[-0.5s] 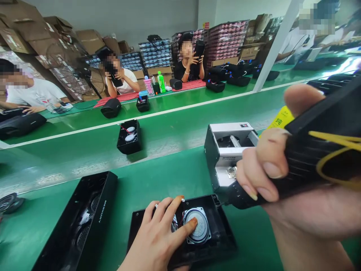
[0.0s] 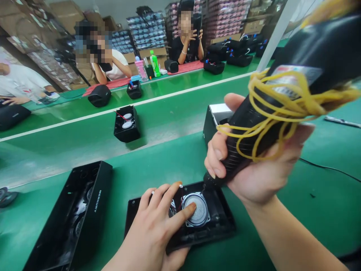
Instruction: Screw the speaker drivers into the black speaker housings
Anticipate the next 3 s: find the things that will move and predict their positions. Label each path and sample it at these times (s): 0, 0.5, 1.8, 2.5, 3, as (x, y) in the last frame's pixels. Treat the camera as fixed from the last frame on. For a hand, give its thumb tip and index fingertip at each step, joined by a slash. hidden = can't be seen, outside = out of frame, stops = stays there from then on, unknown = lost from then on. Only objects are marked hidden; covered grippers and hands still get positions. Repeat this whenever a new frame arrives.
black electric screwdriver with yellow bands: (276, 102) (266, 111) (253, 122) (251, 122) (244, 128)
left hand: (182, 234)/(196, 206) (177, 232)/(193, 205) (175, 231)/(193, 206) stops

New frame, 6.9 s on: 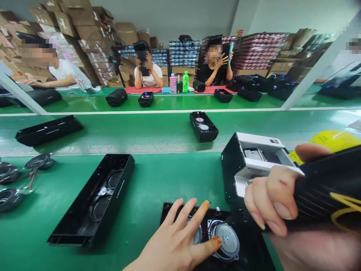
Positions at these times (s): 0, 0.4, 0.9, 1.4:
black electric screwdriver with yellow bands: (322, 192) (261, 179) (251, 178) (249, 180)
left hand: (207, 246)/(224, 237) (212, 250)/(226, 239) (212, 263)/(224, 240) (213, 262)/(224, 240)
right hand: outside/(299, 152) (318, 198)/(238, 156) (298, 186)/(225, 159) (271, 198)/(224, 170)

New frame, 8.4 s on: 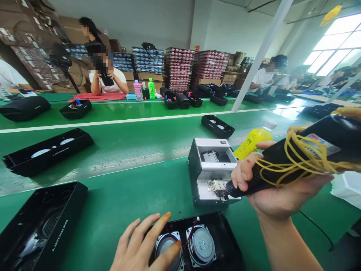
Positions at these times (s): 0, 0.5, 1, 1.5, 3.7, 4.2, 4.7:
black electric screwdriver with yellow bands: (299, 154) (287, 178) (238, 173) (196, 168) (301, 146) (301, 159) (219, 208)
right hand: (360, 173)/(260, 148) (335, 187)/(264, 148) unknown

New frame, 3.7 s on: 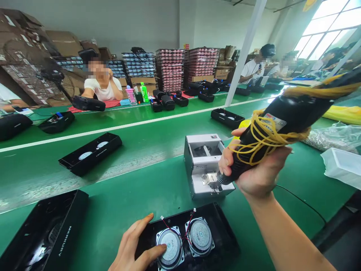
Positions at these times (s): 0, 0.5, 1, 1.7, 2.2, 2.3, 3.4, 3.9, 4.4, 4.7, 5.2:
black electric screwdriver with yellow bands: (270, 132) (270, 143) (179, 189) (146, 183) (153, 181) (152, 182) (160, 194) (151, 190) (147, 193) (143, 190) (153, 192)
black speaker housing with two drivers: hidden hidden (186, 246) (184, 247) (183, 247) (184, 247) (179, 239) (181, 249) stops
right hand: (300, 142)/(235, 135) (313, 151)/(236, 133) unknown

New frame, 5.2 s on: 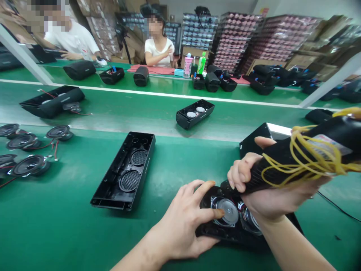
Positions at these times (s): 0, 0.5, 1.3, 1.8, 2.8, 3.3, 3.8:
black electric screwdriver with yellow bands: (302, 157) (317, 173) outside outside outside (295, 166) (286, 163)
black speaker housing with two drivers: (241, 218) (248, 221) (248, 221) (248, 221) (243, 219) stops
left hand: (214, 238)/(224, 216) (205, 208)/(208, 189) (213, 208)/(216, 194) (226, 210)/(222, 213) (232, 235)/(211, 182) (225, 218)/(208, 179) (225, 218)/(209, 185)
right hand: (355, 173)/(259, 141) (333, 187)/(256, 152) unknown

